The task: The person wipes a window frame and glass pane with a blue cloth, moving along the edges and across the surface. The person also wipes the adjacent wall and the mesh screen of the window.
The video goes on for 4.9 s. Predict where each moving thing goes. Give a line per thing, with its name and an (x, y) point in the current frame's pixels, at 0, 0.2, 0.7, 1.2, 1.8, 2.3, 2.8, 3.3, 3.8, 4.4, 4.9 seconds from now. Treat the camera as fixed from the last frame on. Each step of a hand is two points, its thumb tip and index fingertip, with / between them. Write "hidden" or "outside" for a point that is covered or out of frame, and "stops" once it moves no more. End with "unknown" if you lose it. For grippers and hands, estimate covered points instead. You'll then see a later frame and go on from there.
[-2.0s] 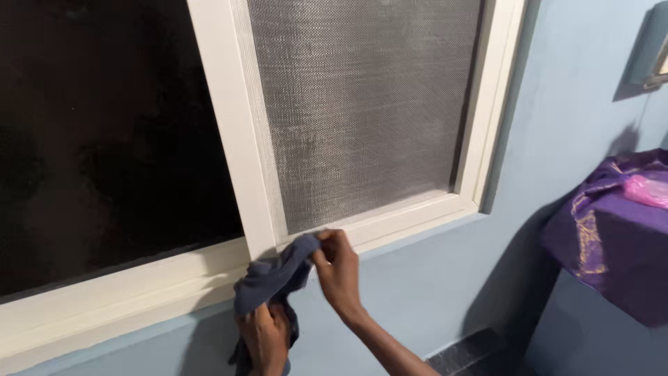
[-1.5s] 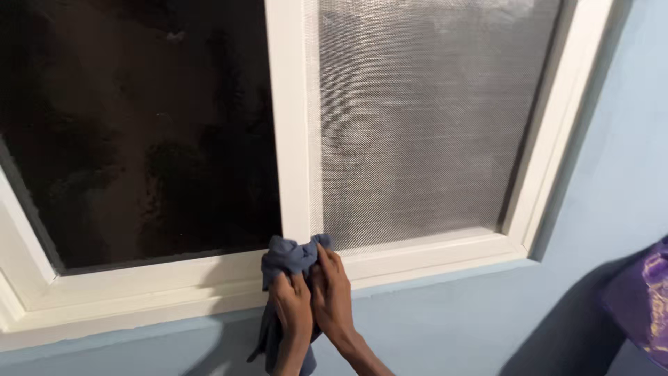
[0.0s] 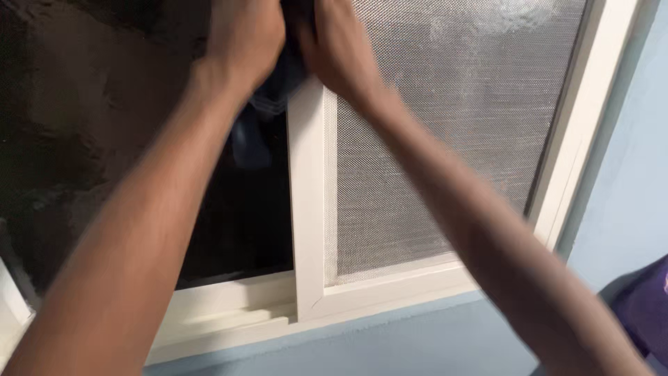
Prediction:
dark blue cloth: (280, 65) (278, 125) (279, 322) (306, 330) (433, 306) (499, 296) (510, 307) (424, 316) (439, 345) (519, 294) (499, 299)
left hand: (263, 11)/(278, 14) (265, 125)/(268, 135) (281, 332)/(291, 306) (318, 344)/(324, 318) (437, 317)/(435, 300) (508, 299)/(503, 298) (506, 310)/(505, 299) (420, 308)/(419, 295) (428, 310)/(423, 322) (509, 295)/(512, 270) (504, 295)/(502, 276)
right hand: (306, 42)/outside (306, 139)/(317, 86) (318, 334)/(317, 294) (357, 336)/(348, 305) (466, 305)/(463, 274) (536, 299)/(530, 266) (532, 307)/(529, 277) (443, 310)/(441, 285) (495, 321)/(498, 336) (551, 272)/(538, 259) (519, 290)/(521, 283)

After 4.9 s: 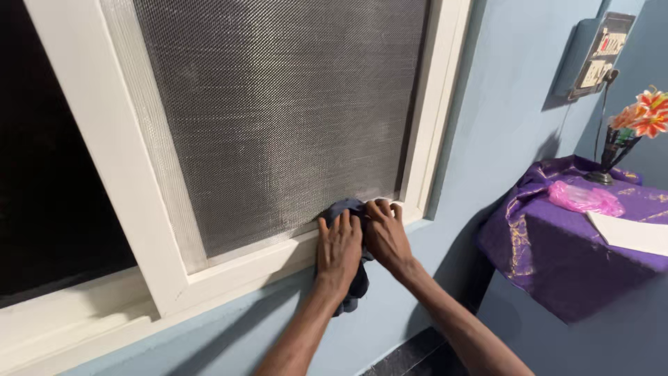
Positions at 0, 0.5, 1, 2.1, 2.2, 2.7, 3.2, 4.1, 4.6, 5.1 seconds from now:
dark blue cloth: (350, 238) (273, 266) (309, 247) (224, 290) (253, 283) (363, 224) (375, 224) (433, 108) (441, 15) outside
left hand: (354, 234)/(352, 216) (270, 254)/(271, 245) (303, 242)/(303, 235) (224, 296)/(229, 276) (253, 292)/(254, 266) (352, 228)/(353, 208) (373, 219)/(375, 205) (425, 93)/(421, 91) outside outside
right hand: (365, 227)/(367, 220) (290, 257)/(295, 254) (346, 236)/(334, 218) (242, 286)/(252, 264) (270, 276)/(277, 252) (380, 219)/(387, 196) (387, 217)/(385, 213) (430, 116)/(444, 83) (443, 14)/outside unknown

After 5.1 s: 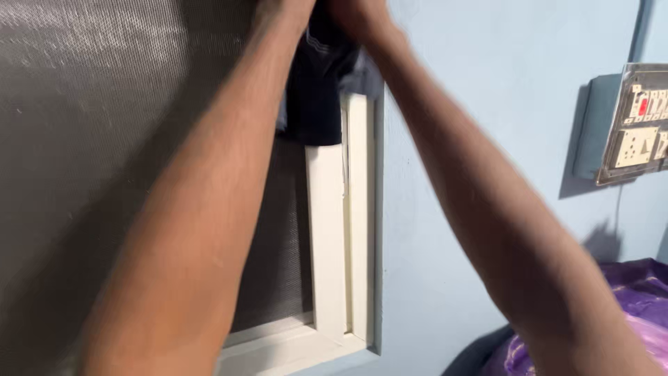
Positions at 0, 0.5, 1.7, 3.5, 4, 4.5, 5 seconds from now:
dark blue cloth: (322, 68) (329, 110) (334, 75) (330, 152) (314, 307) outside outside
left hand: outside/(318, 7) (317, 12)/(311, 23) outside (314, 58)/(319, 57) (313, 292)/(319, 280) (286, 375)/(296, 356) outside

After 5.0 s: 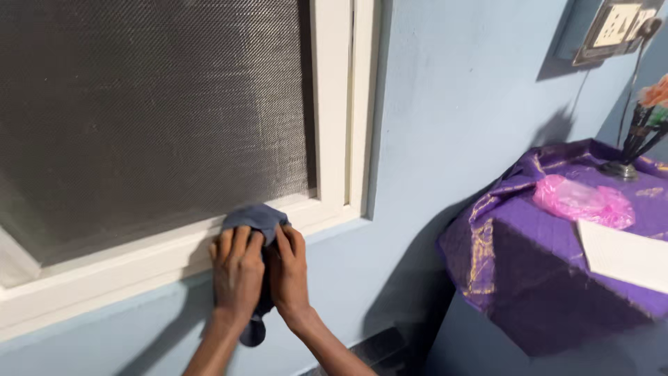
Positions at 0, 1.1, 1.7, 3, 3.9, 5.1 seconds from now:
dark blue cloth: (257, 249) (52, 347) outside outside outside outside
left hand: (254, 247)/(257, 229) (37, 356)/(30, 335) outside outside outside outside
right hand: (276, 247)/(281, 225) (85, 351)/(75, 315) (8, 283)/outside outside outside outside

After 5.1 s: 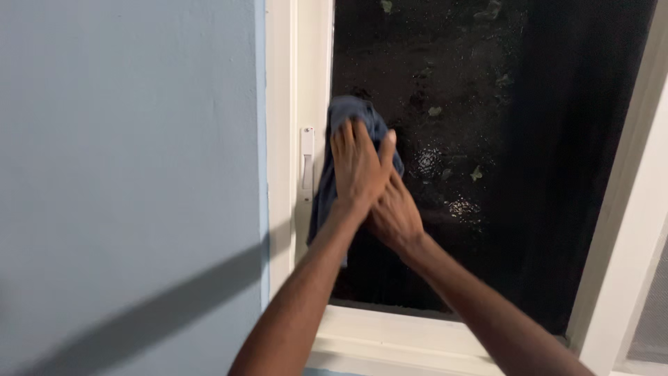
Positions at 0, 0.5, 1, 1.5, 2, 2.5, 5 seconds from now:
dark blue cloth: (353, 157) (365, 68) (357, 184) (350, 201) (348, 122) (343, 125) (348, 112)
left hand: (392, 133)/(356, 118) (376, 58)/(357, 34) (371, 204)/(347, 173) (342, 216)/(339, 196) (338, 112)/(330, 103) (327, 132)/(321, 123) (335, 96)/(344, 74)
right hand: (355, 208)/(355, 178) (380, 98)/(382, 60) (379, 201)/(374, 169) (367, 223)/(365, 191) (340, 104)/(341, 80) (337, 117)/(335, 94) (371, 96)/(376, 77)

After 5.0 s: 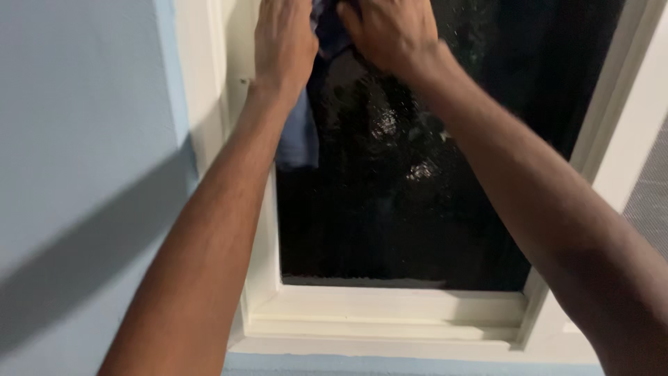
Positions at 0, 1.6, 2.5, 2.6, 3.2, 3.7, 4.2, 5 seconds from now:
dark blue cloth: (318, 47) (388, 73) (441, 235) (474, 210) (360, 273) (326, 322) (414, 374) (551, 221)
left hand: (300, 24)/outside (419, 49)/(426, 48) (445, 240)/(458, 228) (469, 212)/(483, 200) (331, 280)/(346, 276) (316, 326)/(321, 295) (396, 372)/(410, 346) (529, 218)/(565, 190)
right hand: (348, 24)/outside (455, 71)/(458, 47) (453, 269)/(485, 245) (470, 240)/(506, 221) (379, 306)/(374, 291) (360, 374)/(348, 345) (575, 285)/(618, 257) (532, 262)/(558, 234)

